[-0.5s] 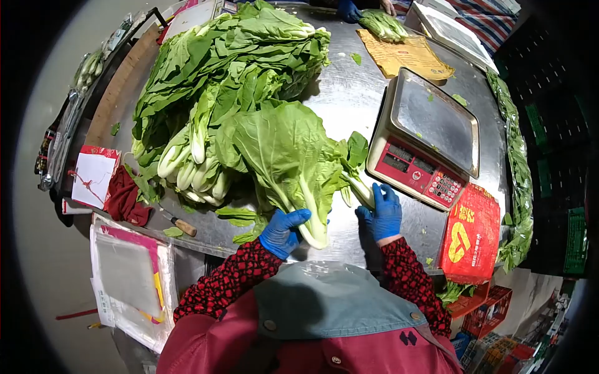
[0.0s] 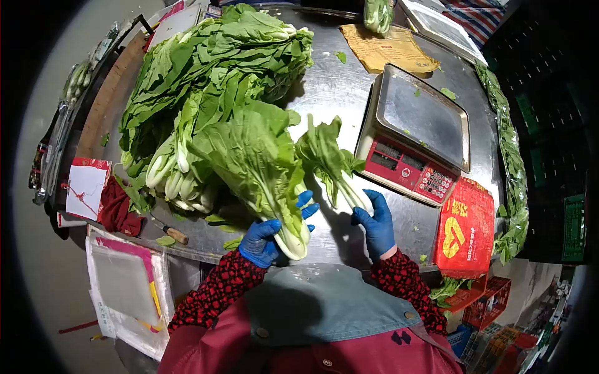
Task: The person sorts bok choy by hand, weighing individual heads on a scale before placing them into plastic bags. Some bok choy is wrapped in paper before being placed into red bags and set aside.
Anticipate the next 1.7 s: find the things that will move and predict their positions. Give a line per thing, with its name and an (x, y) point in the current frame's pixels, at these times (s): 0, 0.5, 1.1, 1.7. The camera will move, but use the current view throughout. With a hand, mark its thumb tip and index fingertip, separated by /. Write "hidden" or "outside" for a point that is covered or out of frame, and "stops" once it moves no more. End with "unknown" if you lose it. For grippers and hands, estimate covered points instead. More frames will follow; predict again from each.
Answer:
large leafy bok choy head: (262, 178) (264, 171) (257, 158) (290, 167)
small slender bok choy head: (332, 166) (305, 187) (306, 174) (377, 154)
left hand: (279, 222)/(298, 189) (286, 214)/(298, 189) (280, 210)/(292, 171) (312, 202)/(316, 192)
right hand: (353, 210)/(357, 197) (323, 228)/(331, 208) (358, 214)/(382, 188) (366, 217)/(370, 189)

